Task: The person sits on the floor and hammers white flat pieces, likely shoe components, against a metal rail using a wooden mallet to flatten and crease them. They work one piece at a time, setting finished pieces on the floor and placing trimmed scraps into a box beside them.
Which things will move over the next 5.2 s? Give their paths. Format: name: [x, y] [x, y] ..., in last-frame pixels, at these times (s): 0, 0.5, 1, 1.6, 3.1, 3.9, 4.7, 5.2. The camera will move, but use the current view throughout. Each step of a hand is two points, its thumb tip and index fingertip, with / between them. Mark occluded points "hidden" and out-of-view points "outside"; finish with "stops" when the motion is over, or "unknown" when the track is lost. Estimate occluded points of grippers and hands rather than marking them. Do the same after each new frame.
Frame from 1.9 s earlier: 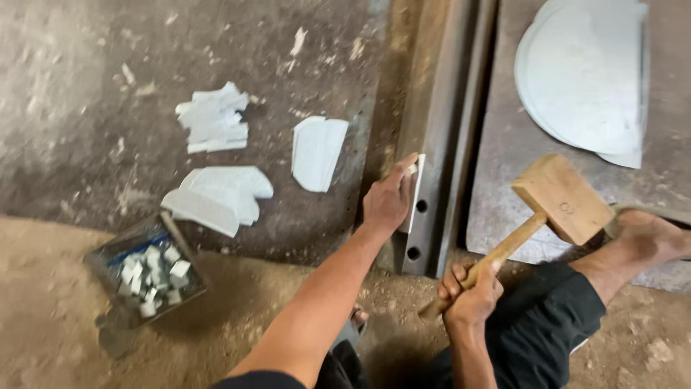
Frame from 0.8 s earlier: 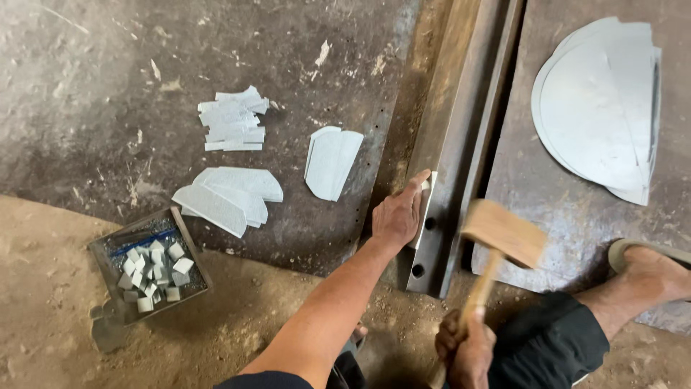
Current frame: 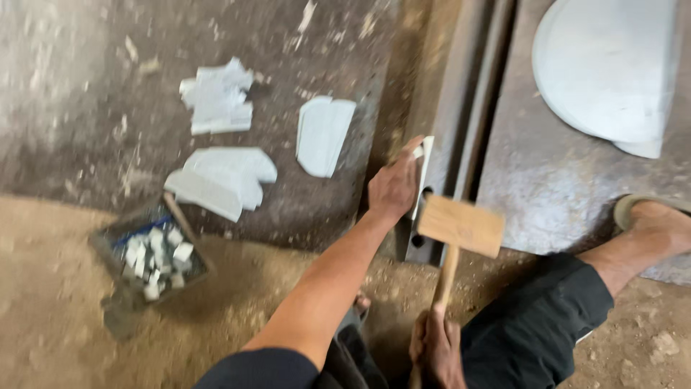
wooden mallet: [455, 246] [446, 242] [450, 234] [485, 192] [457, 237] [485, 177] [494, 275] [476, 240]
left hand: [414, 161]/[418, 139] [419, 183]/[428, 192] [413, 163]/[416, 158] [415, 160]/[416, 160] [414, 154]/[418, 170] [411, 156]/[406, 159] [415, 157]/[414, 171] [415, 159]/[411, 173]
right hand: [454, 308]/[440, 327] [437, 303]/[423, 330] [434, 307]/[434, 318] [455, 263]/[449, 287] [445, 304]/[433, 332] [464, 267]/[444, 288] [452, 328]/[441, 332] [452, 325]/[437, 339]

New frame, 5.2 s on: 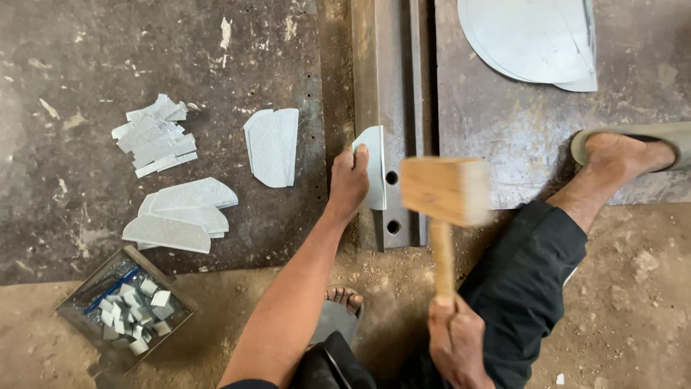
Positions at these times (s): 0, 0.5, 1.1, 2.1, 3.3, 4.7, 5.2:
wooden mallet: [442, 212] [506, 215] [504, 170] [431, 187] [423, 198] [422, 208] [527, 152]
small white half-round flat piece: [371, 168] [370, 168] [371, 168] [354, 176] [179, 219] stops
small white half-round flat piece: [278, 148] [278, 148] [278, 148] [278, 148] [278, 148] [372, 171] [371, 172]
left hand: [364, 148]/[365, 163] [362, 146]/[363, 161] [363, 149]/[362, 158] [344, 164]/[352, 167] [193, 232]/[165, 230] [365, 145]/[373, 163] [361, 145]/[366, 165]
right hand: [439, 300]/[429, 317] [444, 285]/[432, 291] [450, 251]/[435, 270] [427, 262]/[425, 286] [426, 267]/[420, 297] [427, 282]/[420, 305] [462, 258]/[443, 265]

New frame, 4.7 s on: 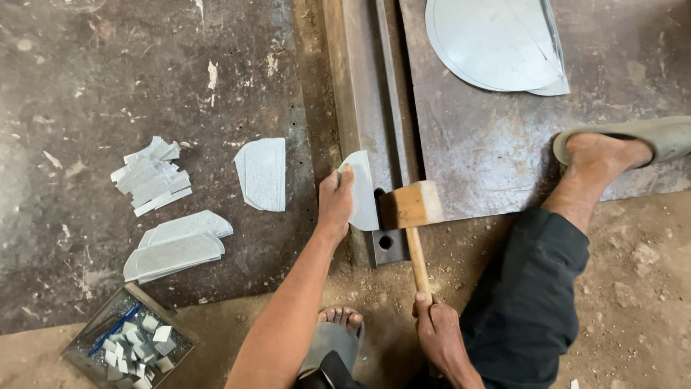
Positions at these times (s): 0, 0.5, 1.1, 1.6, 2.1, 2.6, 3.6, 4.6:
wooden mallet: [411, 223] [495, 160] [409, 187] [533, 226] [418, 235] [520, 202] [422, 184] [465, 226]
left hand: [349, 167]/[358, 183] [346, 168]/[353, 186] [347, 167]/[350, 171] [345, 168]/[353, 189] [344, 171]/[354, 183] [347, 167]/[349, 185] [348, 165]/[349, 173] [350, 161]/[350, 145]
right hand: [423, 295]/[420, 320] [448, 267]/[431, 277] [419, 278]/[422, 306] [455, 311]/[441, 322] [426, 323]/[423, 337] [454, 286]/[435, 299] [424, 261]/[421, 286] [439, 295]/[433, 318]

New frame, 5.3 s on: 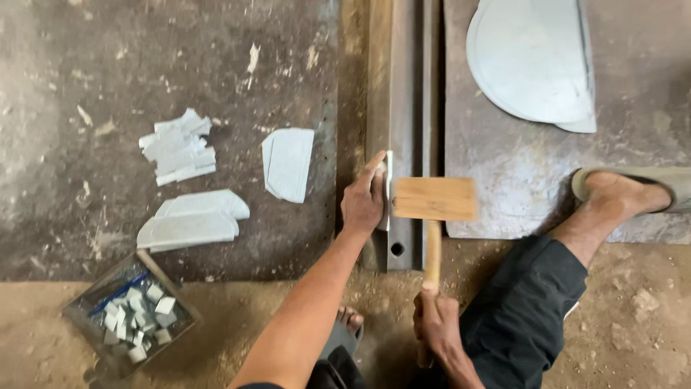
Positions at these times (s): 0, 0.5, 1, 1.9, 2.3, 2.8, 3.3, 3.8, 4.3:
wooden mallet: [434, 217] [536, 199] [446, 182] [456, 205] [509, 224] [459, 239] [423, 242] [418, 241] [430, 230]
small white half-round flat piece: [385, 190] [387, 189] [385, 189] [385, 189] [388, 189] [386, 191] [386, 194] [370, 207] [371, 202]
left hand: [380, 175]/[379, 153] [381, 173]/[380, 150] [379, 172]/[380, 151] [379, 172]/[379, 150] [379, 175]/[377, 153] [377, 176]/[377, 153] [371, 189]/[390, 163] [369, 212]/[371, 201] [369, 182]/[371, 179]
right hand: [428, 287]/[424, 314] [474, 260]/[457, 265] [444, 244]/[433, 266] [451, 270]/[438, 287] [469, 289]/[452, 303] [448, 306]/[439, 325] [424, 304]/[420, 331] [417, 300]/[411, 333] [421, 307]/[420, 318]

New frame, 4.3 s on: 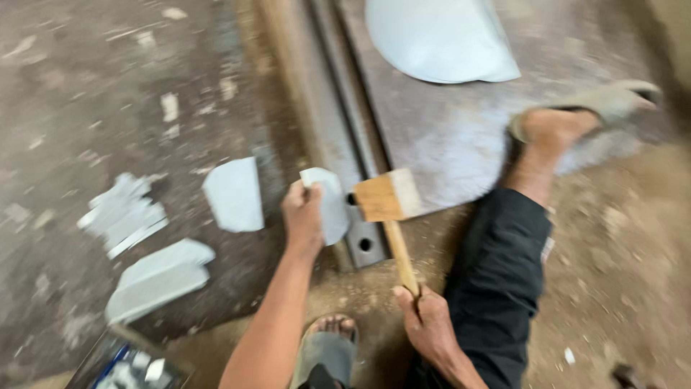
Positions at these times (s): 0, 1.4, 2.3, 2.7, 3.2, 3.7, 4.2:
wooden mallet: [390, 214] [389, 222] [389, 224] [383, 226] [395, 173] [371, 186] [411, 216]
small white half-round flat piece: [326, 205] [328, 203] [319, 192] [327, 198] stops
left hand: [317, 187]/[319, 183] [317, 185]/[319, 181] [305, 177]/[317, 177] [310, 180]/[320, 198] [314, 178]/[321, 201] [315, 177]/[322, 195] [315, 177]/[323, 195]
right hand: [402, 292]/[405, 303] [399, 301]/[402, 312] [406, 286]/[415, 318] [402, 295]/[404, 317] [405, 263]/[396, 284] [390, 261]/[389, 285] [415, 297]/[408, 314]

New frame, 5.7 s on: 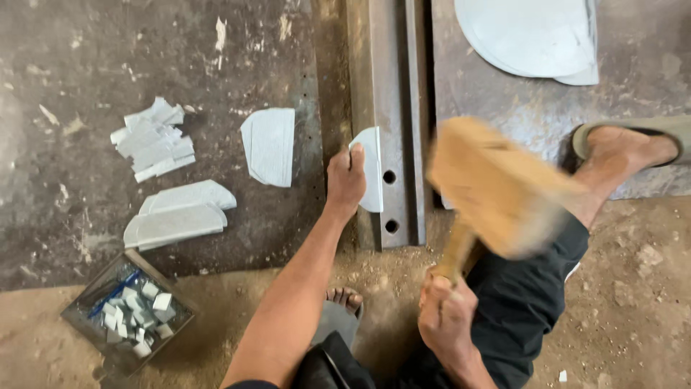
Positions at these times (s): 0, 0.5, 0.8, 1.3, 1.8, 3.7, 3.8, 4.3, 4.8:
wooden mallet: [491, 207] [433, 158] [430, 154] [446, 175] [418, 204] [413, 204] [411, 203] [406, 200] [414, 197]
small white half-round flat piece: [367, 170] [368, 169] [369, 169] [372, 176] [301, 202] hidden hidden hidden [183, 215]
small white half-round flat piece: [272, 147] [272, 147] [272, 147] [272, 147] [272, 147] hidden [338, 168] [362, 182] [369, 173]
left hand: [358, 144]/[357, 165] [359, 144]/[352, 156] [358, 145]/[362, 164] [360, 155]/[359, 145] [282, 218]/[286, 190] unknown
right hand: [437, 277]/[429, 292] [431, 251]/[423, 276] [431, 243]/[427, 264] [435, 248]/[426, 274] [421, 270]/[419, 299] [411, 271]/[419, 296] [409, 271]/[416, 296] [409, 276]/[410, 294] [414, 284]/[414, 306]

